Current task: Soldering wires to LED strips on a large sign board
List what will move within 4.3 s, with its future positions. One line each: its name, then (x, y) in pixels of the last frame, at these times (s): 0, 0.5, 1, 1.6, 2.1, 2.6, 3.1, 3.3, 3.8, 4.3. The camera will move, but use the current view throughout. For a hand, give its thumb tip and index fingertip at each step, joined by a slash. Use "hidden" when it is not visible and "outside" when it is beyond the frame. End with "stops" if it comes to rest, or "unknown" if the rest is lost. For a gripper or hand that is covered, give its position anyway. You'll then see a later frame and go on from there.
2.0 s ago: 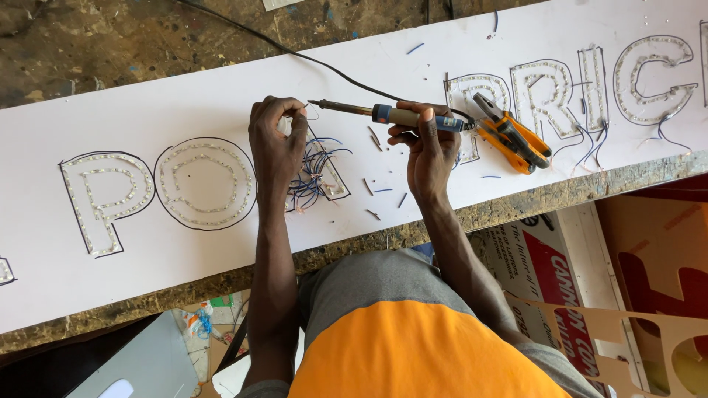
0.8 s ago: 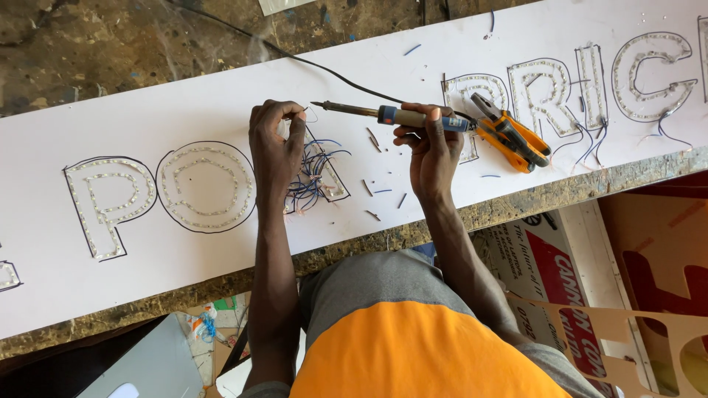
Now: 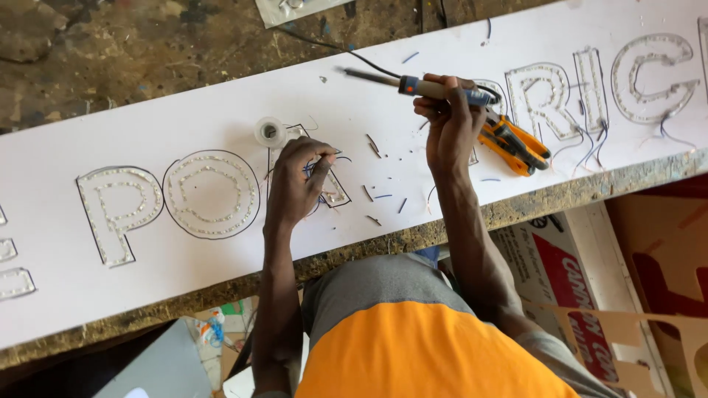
blue-handled soldering iron: (409, 85) (413, 92) (414, 116) (414, 126) (420, 130) (432, 139) (442, 130) (457, 125) (480, 106) (410, 120)
spool of solder wire: (270, 133) (270, 133) (273, 130) (209, 139) (217, 142) stops
bundle of short blue and brown wires: (317, 175) (317, 175) (317, 175) (317, 175) (317, 175) (319, 172) (319, 171) (317, 171) (315, 155) (170, 177)
left hand: (332, 156)/(334, 155) (334, 158)/(338, 154) (288, 137)/(272, 107) (224, 138)/(204, 120) (339, 225)/(284, 152) (337, 180)/(313, 159) (317, 177)/(316, 159) (314, 188)/(314, 164) (303, 165)/(307, 151) (175, 188)/(162, 170)
right hand: (454, 78)/(442, 81) (458, 87)/(445, 90) (453, 114)/(440, 116) (450, 125)/(437, 125) (459, 129)/(442, 127) (472, 134)/(455, 133) (478, 122)/(462, 122) (490, 113)/(473, 116) (514, 95)/(495, 95) (446, 114)/(430, 115)

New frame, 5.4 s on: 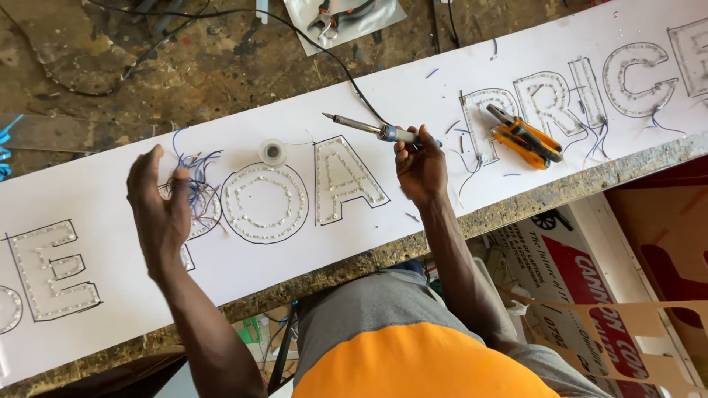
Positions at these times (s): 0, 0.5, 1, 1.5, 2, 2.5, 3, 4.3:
blue-handled soldering iron: (388, 133) (405, 135) (414, 142) (411, 134) (405, 132) (352, 121) (349, 122) (383, 114)
spool of solder wire: (273, 153) (273, 153) (273, 153) (276, 151) (275, 165) (347, 189) (341, 193) (278, 205)
left hand: (182, 164)/(160, 149) (286, 159)/(276, 142) (300, 171)/(291, 155) (296, 158)/(276, 131) (285, 163)/(290, 156) (374, 185)/(367, 180) (361, 187)/(362, 186) (261, 175)/(269, 165)
right hand: (422, 130)/(411, 132) (439, 129)/(427, 131) (449, 136)/(438, 138) (445, 131)/(434, 133) (444, 135)/(429, 130) (398, 129)/(382, 115) (393, 131)/(381, 118) (437, 104)/(413, 95)

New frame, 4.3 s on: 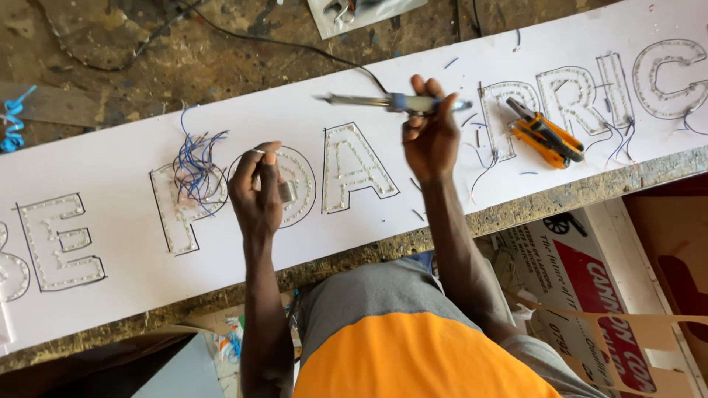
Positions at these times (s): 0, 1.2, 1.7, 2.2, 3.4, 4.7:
blue-handled soldering iron: (397, 103) (364, 108) (321, 128) (323, 135) (401, 160) (383, 165)
left hand: (268, 159)/(277, 149) (328, 172)/(337, 164) (330, 168)/(335, 171) (319, 179)/(312, 190) (321, 206)/(322, 216) (318, 200)/(319, 208)
right hand: (454, 94)/(429, 84) (384, 141)/(383, 134) (330, 166)/(330, 166) (333, 165)/(334, 162) (413, 145)/(415, 147) (395, 148)/(397, 154)

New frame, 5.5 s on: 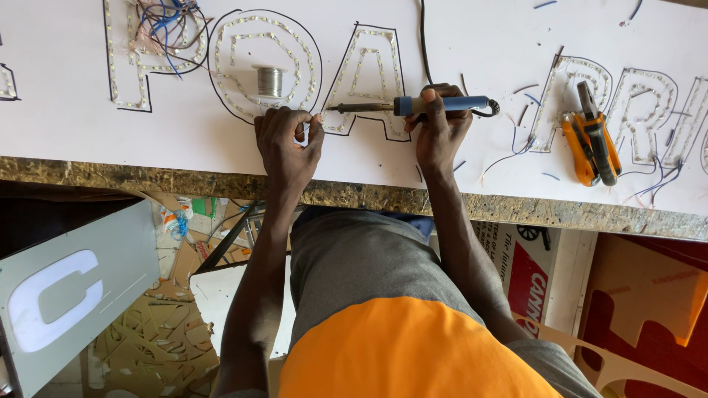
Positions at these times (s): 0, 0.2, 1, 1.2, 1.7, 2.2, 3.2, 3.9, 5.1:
blue-handled soldering iron: (404, 106) (404, 106) (403, 106) (404, 106) (407, 107) (406, 108) (406, 108) (413, 107) (426, 95)
left hand: (315, 115)/(312, 124) (315, 115)/(312, 123) (317, 117)/(314, 125) (318, 115)/(314, 125) (320, 117)/(317, 127) (319, 117)/(316, 125) (320, 117)/(318, 125) (304, 118)/(304, 117) (242, 106)/(247, 94)
right hand: (427, 92)/(425, 101) (427, 92)/(424, 100) (427, 92)/(425, 98) (428, 92)/(425, 99) (432, 91)/(428, 101) (428, 92)/(426, 99) (428, 93)/(425, 101) (440, 92)/(434, 97) (460, 87)/(451, 91)

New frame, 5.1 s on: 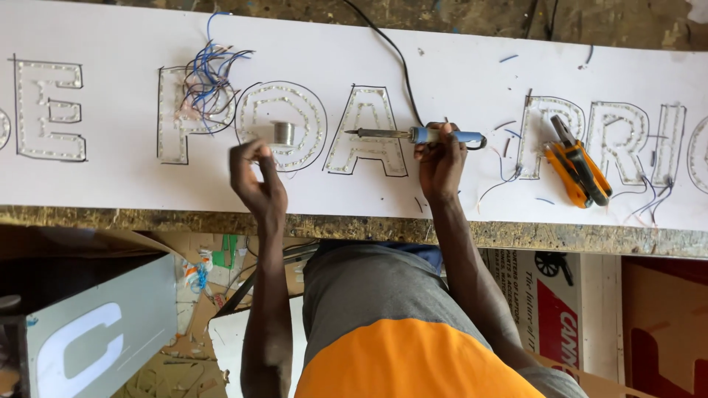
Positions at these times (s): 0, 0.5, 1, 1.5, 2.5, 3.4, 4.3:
blue-handled soldering iron: (418, 135) (423, 131) (425, 130) (430, 132) (424, 133) (396, 131) (392, 124)
short thin wire: hidden hidden hidden (306, 156) (322, 163) (329, 157) (329, 160)
left hand: (262, 149)/(266, 141) (242, 105)/(232, 91) (177, 90)/(172, 60) (309, 156)/(308, 153) (319, 165)/(321, 167) (327, 158)/(328, 160) (328, 158)/(328, 158)
right hand: (446, 125)/(439, 130) (451, 120)/(441, 125) (453, 124)/(443, 124) (457, 124)/(444, 128) (452, 123)/(440, 126) (421, 108)/(416, 119) (413, 99)/(408, 112)

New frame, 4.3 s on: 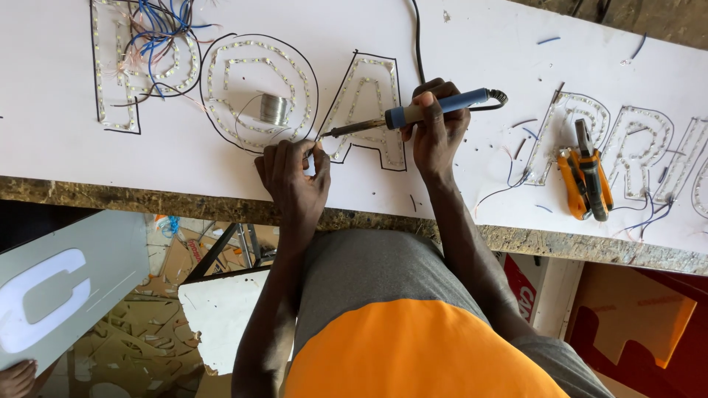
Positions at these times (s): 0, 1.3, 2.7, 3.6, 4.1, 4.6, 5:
blue-handled soldering iron: (396, 117) (404, 111) (420, 99) (427, 91) stops
bundle of short blue and brown wires: (158, 33) (158, 33) (158, 33) (158, 33) (199, 22) (220, 7) (258, 25)
short thin wire: (316, 143) (318, 136) (309, 152) (293, 168) stops
left hand: (315, 146)/(315, 147) (316, 146)/(316, 147) (317, 149)/(308, 144) outside outside outside outside
right hand: (427, 93)/(418, 104) (438, 89)/(424, 98) (462, 81)/(442, 86) (468, 76)/(445, 82) (471, 75)/(445, 81) (472, 74)/(447, 77) (474, 82)/(450, 81)

